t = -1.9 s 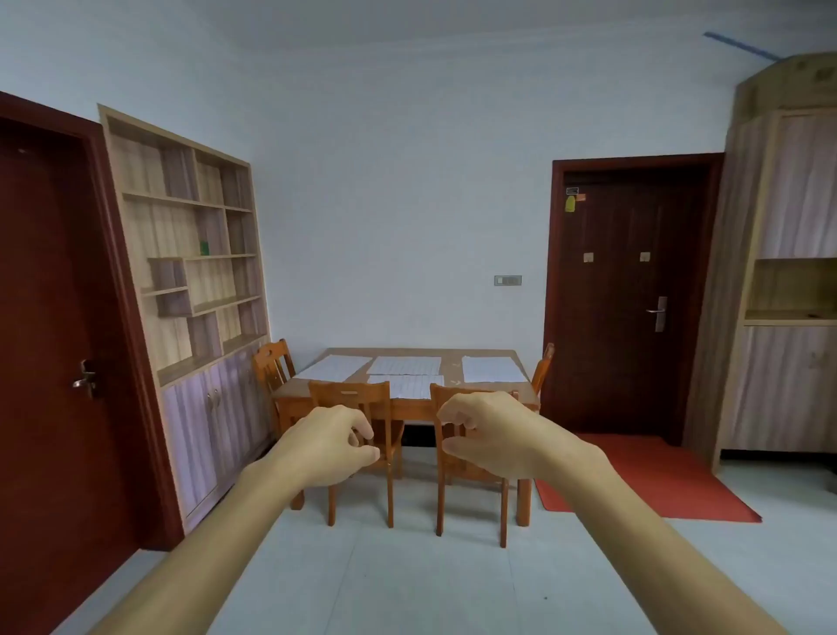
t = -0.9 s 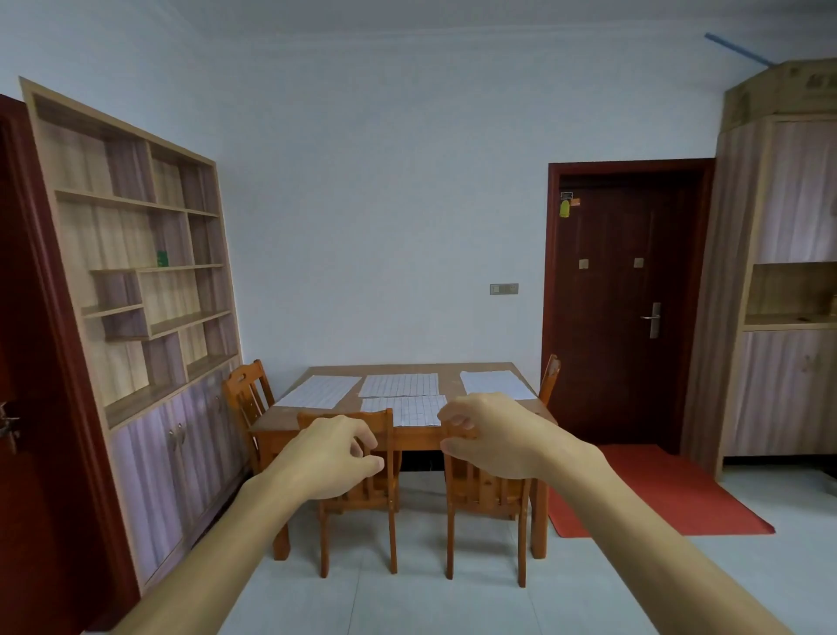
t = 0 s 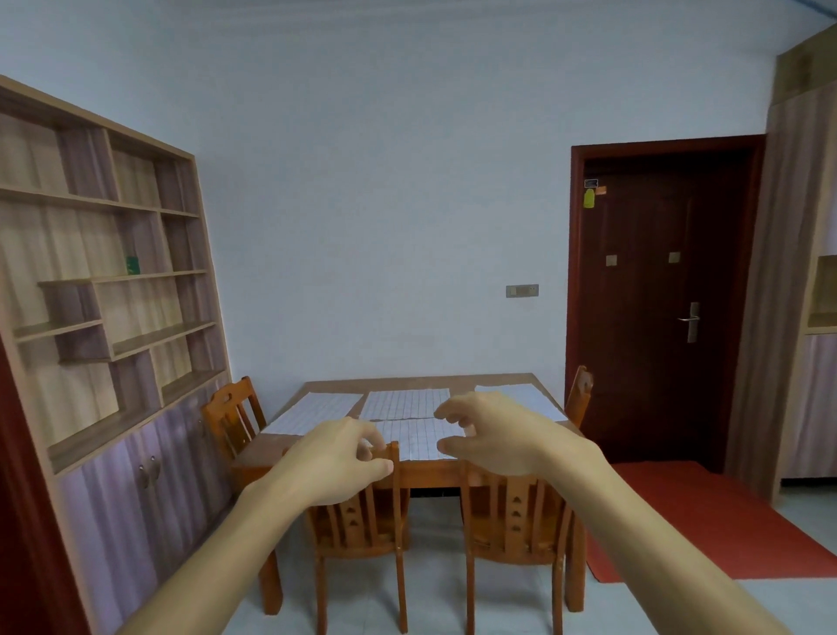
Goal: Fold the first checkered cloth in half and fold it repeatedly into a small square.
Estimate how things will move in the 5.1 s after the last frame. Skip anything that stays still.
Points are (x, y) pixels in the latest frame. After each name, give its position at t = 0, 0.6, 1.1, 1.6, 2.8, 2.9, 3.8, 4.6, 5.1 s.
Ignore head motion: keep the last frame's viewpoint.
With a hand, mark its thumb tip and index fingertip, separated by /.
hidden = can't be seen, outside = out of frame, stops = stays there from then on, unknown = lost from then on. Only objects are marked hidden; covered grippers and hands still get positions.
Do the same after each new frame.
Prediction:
left hand: (395, 459)/(390, 442) (370, 390)/(368, 384) (356, 365)/(356, 361) (370, 358)/(369, 358) (401, 413)/(401, 417) (412, 421)/(413, 424) (411, 458)/(424, 446) (386, 452)/(392, 439) (369, 428)/(369, 428)
right hand: (438, 438)/(434, 405) (400, 378)/(400, 364) (381, 349)/(384, 341) (396, 348)/(397, 343) (420, 405)/(422, 406) (430, 414)/(433, 414) (452, 442)/(460, 432) (454, 432)/(452, 433) (459, 414)/(460, 418)

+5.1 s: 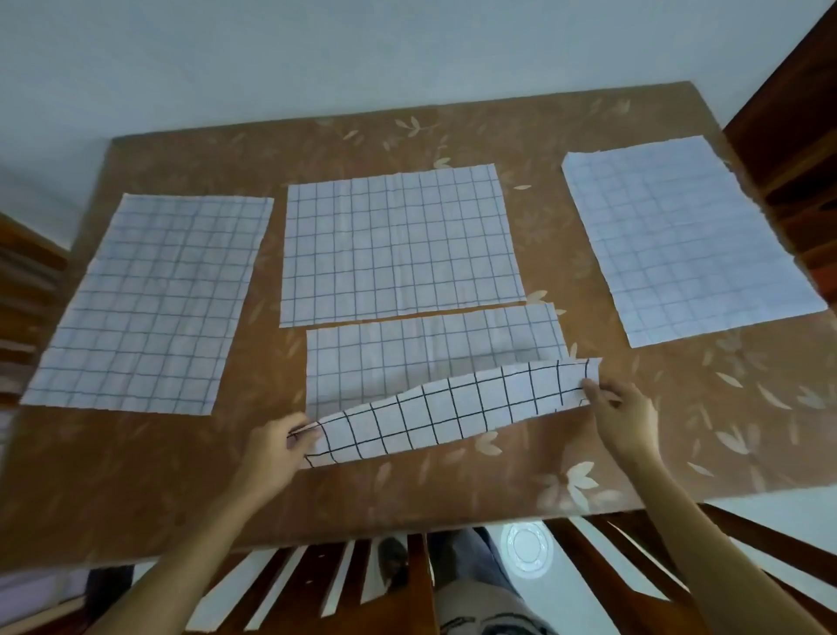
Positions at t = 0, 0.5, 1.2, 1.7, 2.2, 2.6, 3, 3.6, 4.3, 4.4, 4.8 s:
white checkered cloth: (442, 386) (441, 366) (442, 355) (445, 363) (444, 364) (443, 361) (443, 363) (444, 356) (440, 367) (434, 378) (404, 421)
left hand: (318, 431)/(318, 437) (335, 346)/(313, 343) (415, 354)/(409, 330) (445, 374)/(433, 344) (444, 382)/(426, 347) (448, 366)/(433, 333) (405, 388)/(377, 347) (418, 392)/(410, 370) (437, 412)/(439, 410) (427, 420)/(427, 421) (388, 474)/(389, 473)
right hand: (587, 380)/(585, 387) (561, 325)/(562, 339) (527, 319)/(535, 303) (461, 364)/(457, 333) (459, 370)/(457, 338) (451, 360)/(446, 329) (494, 354)/(501, 320) (519, 380)/(515, 367) (511, 421)/(508, 401) (520, 433)/(512, 407) (519, 478)/(509, 463)

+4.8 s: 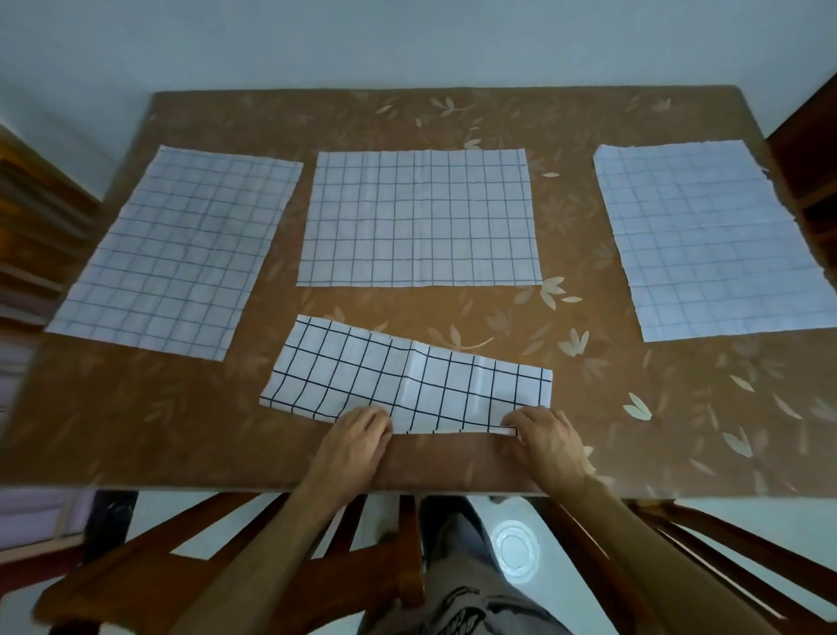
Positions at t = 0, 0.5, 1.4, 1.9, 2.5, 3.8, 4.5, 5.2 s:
white checkered cloth: (409, 384) (436, 383) (454, 374) (452, 373) (457, 376) (453, 372) (449, 372) (439, 379)
left hand: (389, 430)/(389, 431) (336, 426)/(347, 413) (328, 375)/(323, 381) (330, 375)/(316, 386) (438, 401)/(460, 359) (380, 378)/(384, 344) (455, 434)/(472, 409) (463, 446)/(471, 412)
right hand: (517, 452)/(508, 436) (555, 424)/(548, 420) (575, 364)/(593, 347) (573, 355)/(593, 344) (573, 359)/(597, 345) (567, 354)/(574, 336) (574, 401)/(576, 375) (567, 400)/(555, 372)

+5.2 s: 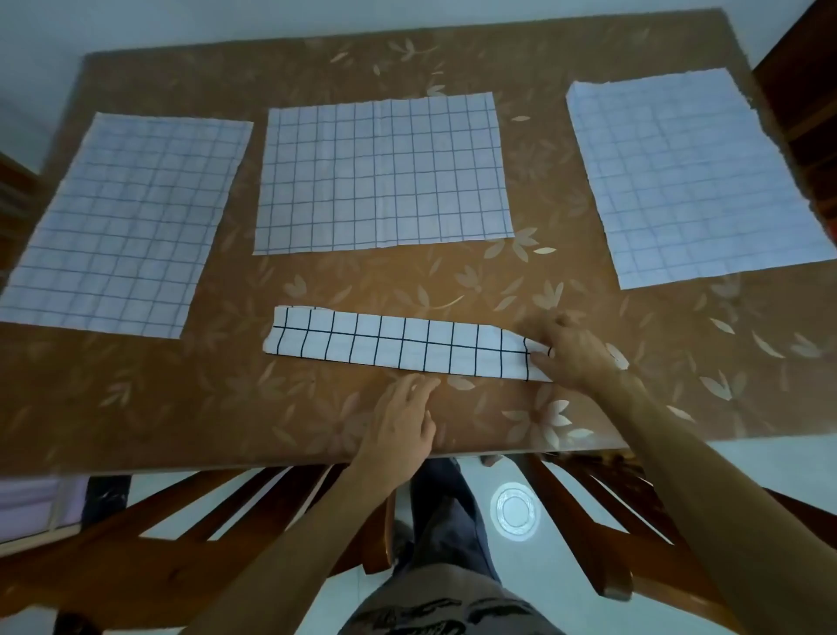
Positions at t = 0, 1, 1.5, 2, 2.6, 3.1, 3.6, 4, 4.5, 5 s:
white checkered cloth: (408, 343) (350, 353) (356, 347) (359, 344) (361, 343) (357, 343) (349, 320) (347, 308) stops
left hand: (430, 408)/(438, 373) (374, 443)/(368, 459) (368, 427)/(365, 435) (359, 415)/(351, 412) (367, 442)/(366, 410) (376, 463)/(360, 410) (337, 383)/(345, 395) (338, 362)/(337, 357) (355, 382)/(343, 345) (355, 372)/(344, 330)
right hand: (540, 355)/(527, 327) (408, 437)/(416, 429) (401, 409)/(402, 410) (393, 396)/(408, 402) (385, 441)/(378, 400) (390, 444)/(394, 395) (397, 400)/(386, 365) (387, 360)/(391, 364) (384, 355)/(389, 324) (370, 365)/(373, 323)

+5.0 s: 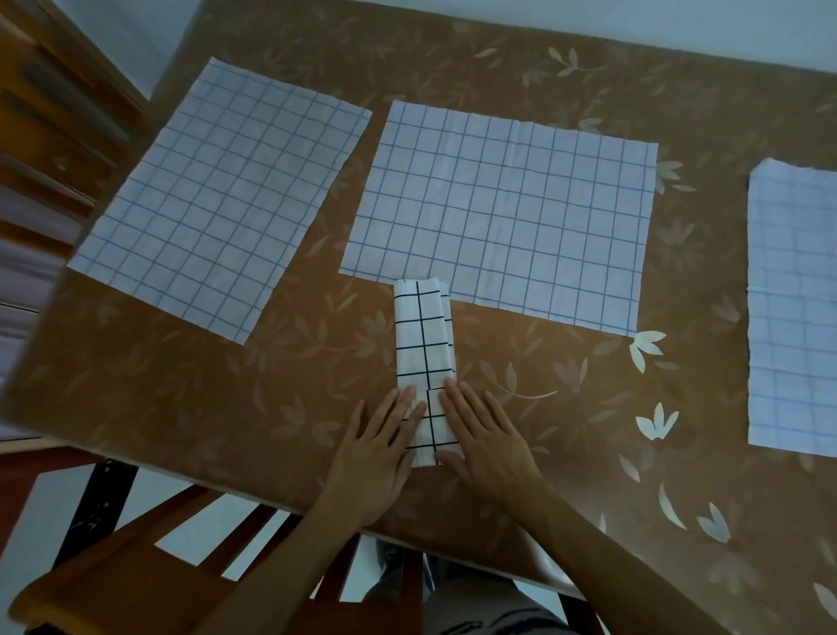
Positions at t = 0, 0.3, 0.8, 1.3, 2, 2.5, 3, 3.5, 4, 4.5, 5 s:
white checkered cloth: (425, 371) (427, 373) (430, 377) (430, 372) (432, 377) (438, 388) (442, 381) (440, 389) (452, 380) (440, 364) (439, 369)
left hand: (417, 448)/(418, 397) (399, 439)/(386, 410) (410, 440)/(393, 397) (421, 459)/(420, 405) (429, 458)/(424, 409) (417, 424)/(411, 406) (420, 454)/(430, 394) (444, 459)/(424, 386) (448, 421)/(438, 381) (427, 366)/(407, 332) (427, 377)/(417, 334)
right hand: (436, 445)/(449, 392) (470, 444)/(471, 414) (459, 443)/(456, 415) (423, 469)/(438, 413) (457, 449)/(454, 434) (458, 410)/(459, 394) (456, 437)/(443, 387) (446, 445)/(461, 385) (472, 428)/(464, 410) (473, 365)/(476, 376) (440, 395)/(444, 356)

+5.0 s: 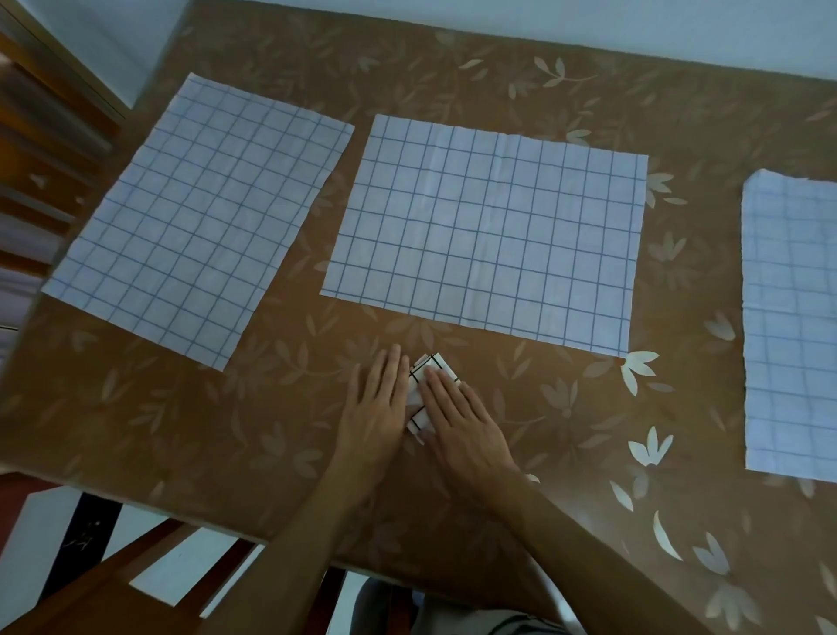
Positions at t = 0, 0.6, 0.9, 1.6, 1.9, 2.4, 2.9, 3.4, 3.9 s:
white checkered cloth: (425, 393) (420, 399) (418, 410) (418, 434) (423, 431) (411, 401) (420, 409) (412, 440) (401, 439)
left hand: (413, 402)/(401, 358) (399, 388)/(388, 372) (395, 392)/(389, 378) (390, 410)/(387, 392) (427, 459)/(419, 409) (416, 436)/(412, 390) (401, 432)/(412, 388) (420, 462)/(413, 397) (401, 453)/(396, 404)
right hand: (424, 422)/(430, 380) (438, 413)/(430, 363) (431, 395)/(430, 353) (433, 421)/(440, 384) (433, 417)/(444, 388) (416, 425)/(414, 380) (436, 422)/(443, 377) (425, 431)/(427, 395) (404, 447)/(413, 406)

